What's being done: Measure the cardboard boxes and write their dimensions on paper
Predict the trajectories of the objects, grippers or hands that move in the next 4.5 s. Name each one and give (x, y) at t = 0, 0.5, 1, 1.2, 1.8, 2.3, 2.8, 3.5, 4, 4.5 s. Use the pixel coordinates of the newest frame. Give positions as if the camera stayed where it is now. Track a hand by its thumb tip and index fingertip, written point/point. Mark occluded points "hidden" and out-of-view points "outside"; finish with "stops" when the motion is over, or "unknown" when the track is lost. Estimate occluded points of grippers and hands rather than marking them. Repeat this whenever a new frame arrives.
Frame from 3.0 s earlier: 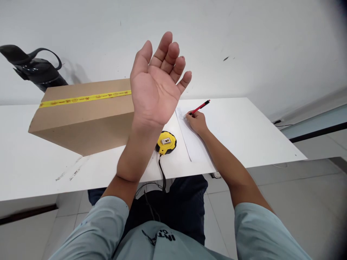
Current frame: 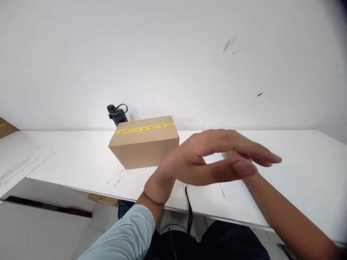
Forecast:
yellow and black tape measure: hidden (192, 169) (189, 169) (189, 167) (190, 151) (190, 153) (189, 131) (181, 109) stops
left hand: (270, 181)/(279, 179) (86, 124)/(126, 100) (96, 111)/(138, 109) (113, 107)/(153, 112) (186, 109)/(160, 83) (168, 132)/(162, 123) (130, 130)/(131, 118) (132, 145)/(127, 134) stops

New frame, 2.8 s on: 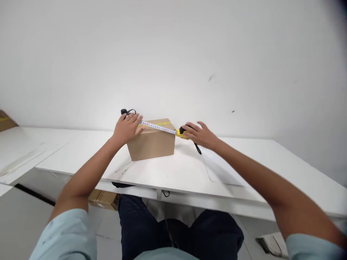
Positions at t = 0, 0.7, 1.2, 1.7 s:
yellow and black tape measure: (184, 133) (177, 115) stops
left hand: (142, 126)/(142, 118) (141, 139)/(137, 131) stops
right hand: (191, 134)/(182, 134) (187, 114)/(171, 114) (182, 124)/(174, 115) (171, 119)/(176, 111)

